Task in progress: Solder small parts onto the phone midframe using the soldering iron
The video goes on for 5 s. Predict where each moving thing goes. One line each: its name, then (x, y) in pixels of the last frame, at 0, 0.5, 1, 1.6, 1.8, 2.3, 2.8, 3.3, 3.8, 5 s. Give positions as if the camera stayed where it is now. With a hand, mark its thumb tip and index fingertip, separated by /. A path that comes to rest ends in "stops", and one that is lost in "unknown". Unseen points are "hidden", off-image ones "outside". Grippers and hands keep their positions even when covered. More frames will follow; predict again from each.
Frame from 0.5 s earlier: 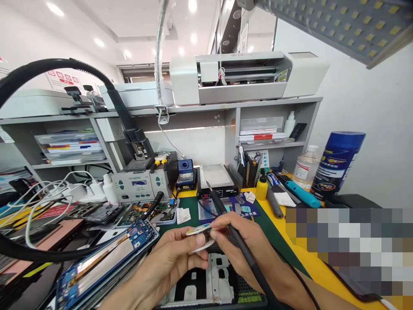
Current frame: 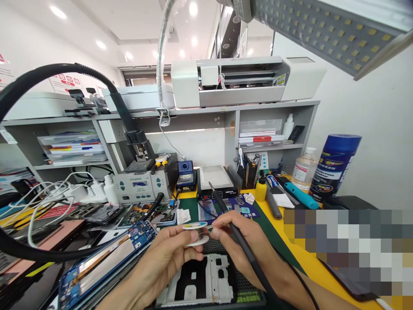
white solder wire spool with blue and yellow label: (196, 232) (186, 239) (191, 241) (187, 243) (188, 245) (189, 242) (179, 269) (182, 280) (183, 280) (186, 288)
black soldering iron: (239, 237) (266, 193) (244, 234) (242, 238) (243, 239) (244, 241) (254, 206) (242, 229) (242, 233) (242, 243)
left hand: (203, 232)/(205, 232) (194, 241)/(196, 233) (203, 246)/(197, 239) (201, 248)/(200, 240) (200, 247)/(202, 244) (199, 250)/(200, 239) (177, 279)/(193, 259) (174, 289)/(191, 268) (175, 291)/(195, 270) (176, 298)/(196, 280)
right hand: (216, 230)/(215, 233) (248, 188)/(241, 178) (212, 234)/(216, 224) (211, 238)/(216, 237) (211, 240)/(217, 237) (215, 248)/(222, 243) (252, 191)/(241, 201) (237, 217)/(238, 229) (239, 229)/(238, 236) (230, 242)/(240, 252)

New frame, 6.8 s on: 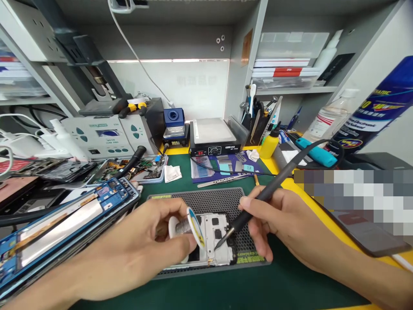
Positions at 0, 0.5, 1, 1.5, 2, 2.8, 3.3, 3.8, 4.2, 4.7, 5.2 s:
left hand: (198, 240)/(192, 238) (200, 242)/(195, 243) (199, 238)/(197, 246) (202, 241)/(196, 245) (201, 244)/(196, 246) (200, 239)/(197, 245) (199, 240)/(196, 247) (197, 237)/(195, 245) (196, 238)/(195, 245) (198, 241)/(194, 245) (195, 240)/(192, 244)
right hand: (236, 207)/(252, 224) (235, 207)/(247, 220) (233, 213)/(247, 223) (230, 215)/(245, 224) (229, 216)/(245, 225) stops

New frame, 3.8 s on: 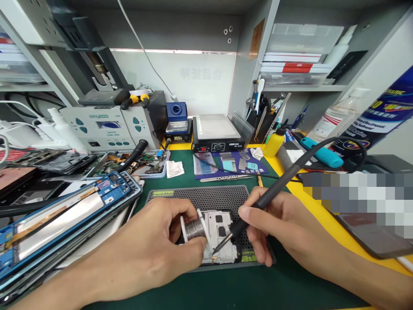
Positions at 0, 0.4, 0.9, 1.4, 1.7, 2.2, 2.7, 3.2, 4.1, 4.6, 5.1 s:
white solder wire spool with blue and yellow label: (194, 229) (194, 230) (194, 230) (194, 230) (193, 229) (192, 229) (193, 229) (194, 228) (189, 224) (189, 215) (189, 207)
black soldering iron: (256, 207) (256, 207) (257, 206) (257, 206) (258, 206) (257, 206) (257, 206) (257, 206) (261, 209) (273, 192) (291, 204)
left hand: (201, 235)/(198, 242) (200, 236)/(198, 243) (202, 239)/(198, 243) (199, 237)/(195, 242) (202, 237)/(196, 241) (202, 240)/(197, 240) (204, 240)/(198, 239) (203, 241)/(197, 241) (199, 236)/(196, 239) (196, 205)/(195, 224) (201, 197)/(199, 216)
right hand: (235, 215)/(250, 224) (235, 215)/(248, 221) (234, 215)/(249, 221) (233, 216)/(249, 222) (233, 216)/(251, 223) (233, 214)/(250, 222) (233, 215)/(249, 221) (234, 213)/(248, 222) (243, 215)/(251, 218) (251, 189)/(240, 190) (223, 208)/(220, 187)

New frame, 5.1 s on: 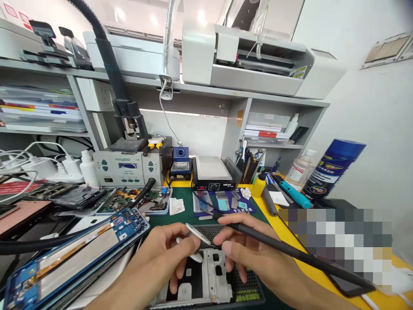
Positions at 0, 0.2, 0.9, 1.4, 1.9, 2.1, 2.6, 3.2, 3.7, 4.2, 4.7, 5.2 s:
white solder wire spool with blue and yellow label: (194, 242) (192, 243) (191, 244) (192, 244) (191, 245) (186, 239) (179, 236) (185, 253) (187, 264) (190, 271) (192, 273) (192, 274)
black soldering iron: (263, 238) (252, 238) (244, 243) (240, 246) (236, 249) (239, 238) (248, 217) (241, 239) (241, 241) stops
left hand: (204, 233)/(201, 251) (205, 236)/(200, 251) (209, 248)/(202, 244) (208, 250)/(201, 244) (205, 253)/(199, 245) (202, 245)/(197, 238) (191, 238)/(188, 233) (190, 256)/(195, 251) (190, 271)/(196, 264) (186, 279)/(196, 268) (190, 281)/(196, 284) (190, 282)/(197, 283)
right hand: (221, 241)/(218, 225) (213, 245)/(211, 228) (212, 252)/(209, 236) (214, 261)/(212, 245) (218, 263)/(213, 252) (222, 249)/(215, 238) (240, 216)/(240, 217) (235, 239)/(237, 243) (238, 246)/(236, 247) (236, 250)/(235, 251) stops

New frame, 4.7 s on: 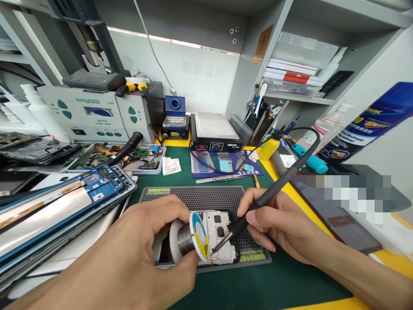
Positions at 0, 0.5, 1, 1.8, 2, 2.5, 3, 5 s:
black soldering iron: (254, 209) (253, 209) (253, 209) (258, 202) (260, 203) (260, 204) (260, 205) (262, 209)
left hand: (187, 247)/(195, 251) (188, 248)/(196, 250) (189, 247)/(197, 250) (192, 256)/(204, 253) (194, 255)/(200, 251) (192, 252)/(202, 241) (197, 254)/(201, 255) unknown
right hand: (245, 218)/(244, 218) (247, 218)/(245, 218) (247, 217)/(245, 218) (253, 210)/(253, 211) (254, 209)/(254, 211) (253, 210)/(254, 212) (251, 210)/(253, 214) (241, 223)/(252, 225)

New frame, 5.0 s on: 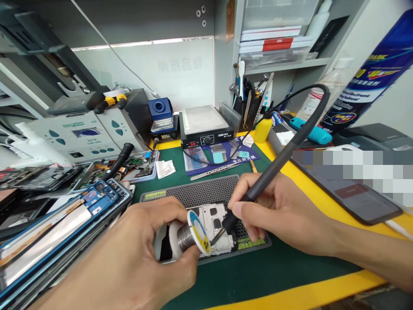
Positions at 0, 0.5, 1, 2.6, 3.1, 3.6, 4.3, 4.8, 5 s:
black soldering iron: (249, 195) (253, 195) (256, 197) (255, 202) (255, 204) (260, 204) stops
right hand: (229, 212)/(239, 213) (232, 219)/(238, 215) (234, 220)/(239, 215) (237, 226)/(238, 219) (239, 229)/(237, 220) (245, 232)/(240, 224) (245, 235)/(240, 226) (245, 234)/(240, 226) (244, 229)/(241, 225)

